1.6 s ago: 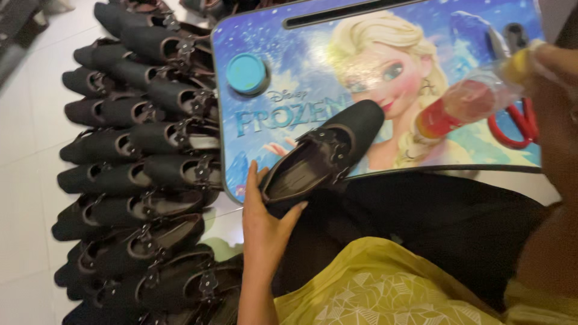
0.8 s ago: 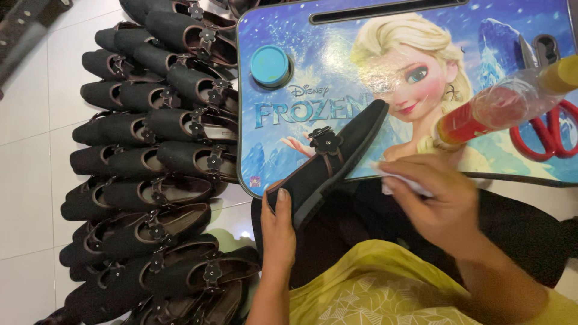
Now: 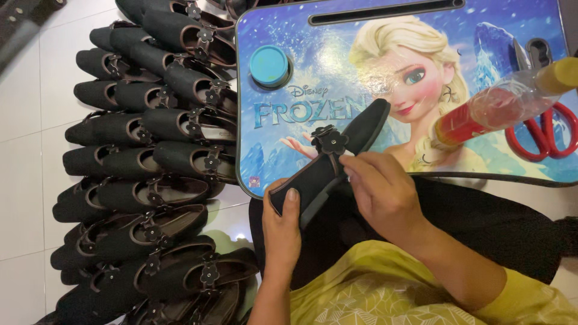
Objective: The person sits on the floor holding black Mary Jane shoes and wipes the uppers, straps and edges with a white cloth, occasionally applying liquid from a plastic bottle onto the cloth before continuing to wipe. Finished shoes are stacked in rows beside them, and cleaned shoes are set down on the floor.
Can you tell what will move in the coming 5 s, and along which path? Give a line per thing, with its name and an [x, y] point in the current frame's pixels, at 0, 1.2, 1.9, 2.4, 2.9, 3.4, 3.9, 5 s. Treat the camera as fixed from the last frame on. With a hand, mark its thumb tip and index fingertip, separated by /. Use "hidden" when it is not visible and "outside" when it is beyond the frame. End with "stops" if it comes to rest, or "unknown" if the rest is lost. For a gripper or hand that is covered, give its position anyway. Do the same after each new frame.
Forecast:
small white cloth: [348, 159] [356, 172] [348, 177] [350, 182] [360, 171] [370, 190] [366, 166] [355, 186]
right hand: [352, 178]/[343, 163] [364, 179]/[356, 166] [357, 197]/[346, 178] [360, 196]/[349, 179] [366, 180]/[360, 167] [365, 189]/[358, 176] [378, 178]/[369, 162] [361, 183]/[355, 173]

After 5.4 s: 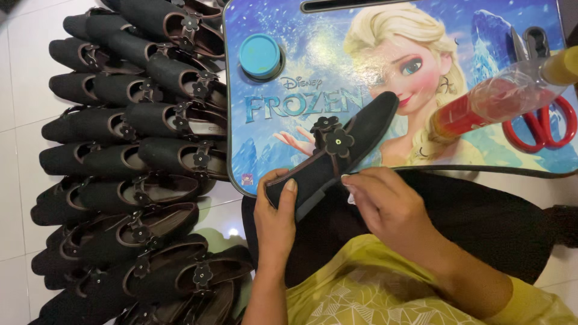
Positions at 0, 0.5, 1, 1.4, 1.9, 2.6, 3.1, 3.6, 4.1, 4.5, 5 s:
small white cloth: [350, 189] [348, 172] [342, 176] [374, 180] [364, 154] [344, 175] [335, 191] [331, 176] [341, 173] [349, 171] [358, 169]
right hand: [358, 190]/[350, 176] [351, 168]/[350, 157] [348, 173]/[344, 160] [370, 172]/[367, 160] [370, 158]/[365, 145] [350, 176]/[345, 159] [344, 192]/[337, 178] [346, 185]/[339, 171] [352, 194]/[339, 162] [348, 179]/[344, 159] [347, 176]/[345, 165]

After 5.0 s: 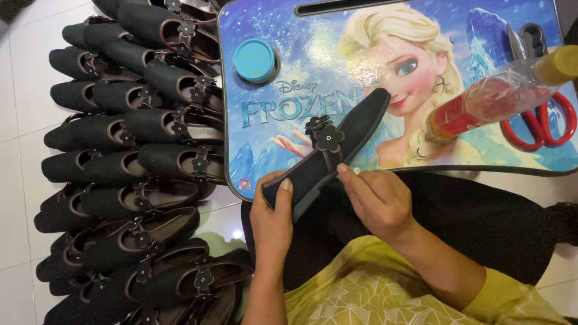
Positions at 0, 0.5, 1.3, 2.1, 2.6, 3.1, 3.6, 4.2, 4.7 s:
black Mary Jane shoe with flower strap: [326, 153] [326, 152] [329, 153] [330, 154] [330, 154] [330, 154] [333, 155] [336, 158] [322, 165]
small white cloth: [356, 171] [356, 169] [357, 175] [365, 193] [347, 188] [371, 189] [368, 178] [337, 197] [388, 179]
left hand: [287, 182]/[284, 177] [287, 182]/[284, 177] [288, 183]/[284, 177] [291, 185]/[284, 177] [291, 185]/[284, 178] [291, 183]/[285, 176] [279, 186]/[286, 175] [289, 186]/[288, 173] [271, 194]/[257, 173]
right hand: [346, 178]/[342, 167] [345, 177]/[344, 166] [348, 178]/[345, 172] [349, 179]/[352, 171] [345, 194]/[341, 185] [353, 185]/[360, 171] [366, 171]/[373, 156] [331, 206]/[332, 191] [393, 169]/[390, 161]

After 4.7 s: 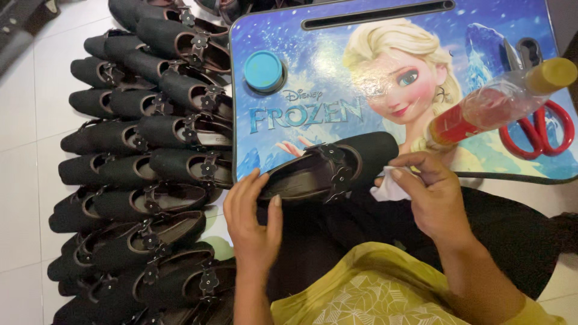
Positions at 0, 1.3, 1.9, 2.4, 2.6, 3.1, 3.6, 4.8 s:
black Mary Jane shoe with flower strap: [325, 170] [321, 171] [326, 178] [326, 181] [330, 185] [331, 189] [339, 197] [336, 203]
small white cloth: [390, 185] [385, 204] [387, 217] [380, 187] [369, 196] [334, 196] [381, 182] [377, 210]
left hand: [275, 198]/[262, 177] [357, 181]/[323, 172] [327, 185]/[332, 175] [345, 205]/[341, 180] [337, 206]/[345, 184] [349, 213]/[348, 213] [329, 215]/[345, 202] [331, 215]/[348, 209]
right hand: [394, 176]/[392, 168] [388, 190]/[387, 177] [383, 214]/[376, 201] [374, 176]/[371, 163] [366, 195]/[361, 184] [349, 204]/[340, 191] [377, 178]/[374, 167] [391, 219]/[381, 204]

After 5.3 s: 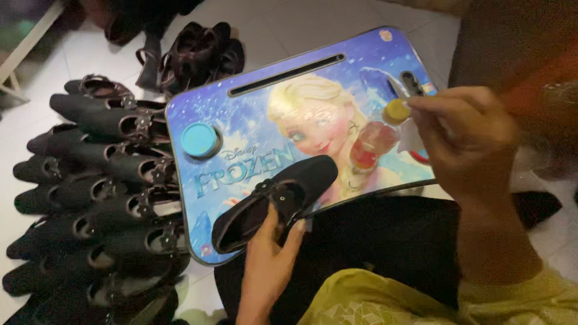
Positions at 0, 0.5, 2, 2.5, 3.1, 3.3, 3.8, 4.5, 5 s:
black Mary Jane shoe with flower strap: [275, 202] [268, 193] [278, 219] [290, 198] [297, 196] [297, 197] [298, 199] [299, 199] [312, 192]
small white cloth: [411, 134] hidden hidden [420, 123] [438, 136] [411, 144] [404, 155] [351, 231] [365, 225]
plastic bottle with yellow cap and red label: [377, 140] [379, 141] [375, 132] [374, 130] [356, 146] stops
left hand: [298, 228]/[275, 206] [218, 192]/[206, 182] [268, 254]/[284, 234] [270, 213]/[313, 198] [274, 215]/[319, 198] [278, 212]/[322, 195] [280, 214]/[323, 201] [281, 214]/[322, 201] [286, 211]/[319, 185]
right hand: [420, 115]/[424, 106] [404, 121]/[396, 109] [398, 105]/[412, 86] [428, 106]/[423, 91] [439, 117]/[437, 100] [415, 139]/[418, 127] [405, 139]/[407, 127] [347, 251]/[336, 248] [360, 230]/[354, 230]

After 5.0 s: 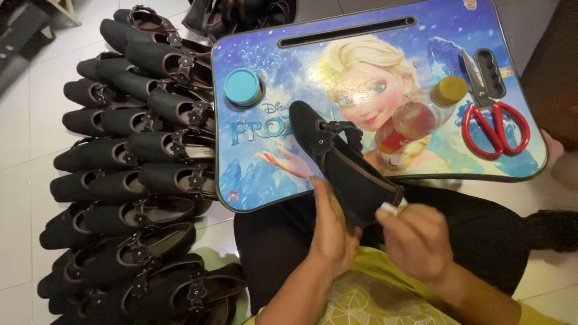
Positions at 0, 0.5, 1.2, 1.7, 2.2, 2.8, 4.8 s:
black Mary Jane shoe with flower strap: [343, 164] [328, 189] [340, 232] [350, 247] [351, 245] [368, 222] [521, 263]
small white cloth: [392, 209] [414, 214] [389, 211] [405, 234] [408, 227] [400, 223] hidden
left hand: [313, 178]/[351, 159] [334, 238]/[316, 196] [332, 267]/[323, 218] [331, 283]/[329, 227] [336, 279]/[330, 225] [362, 262]/[338, 210] unknown
right hand: [385, 213]/[380, 211] [414, 212]/[416, 198] [398, 217]/[397, 210] [412, 229]/[412, 226] [414, 230]/[412, 223] [413, 234]/[406, 224] outside

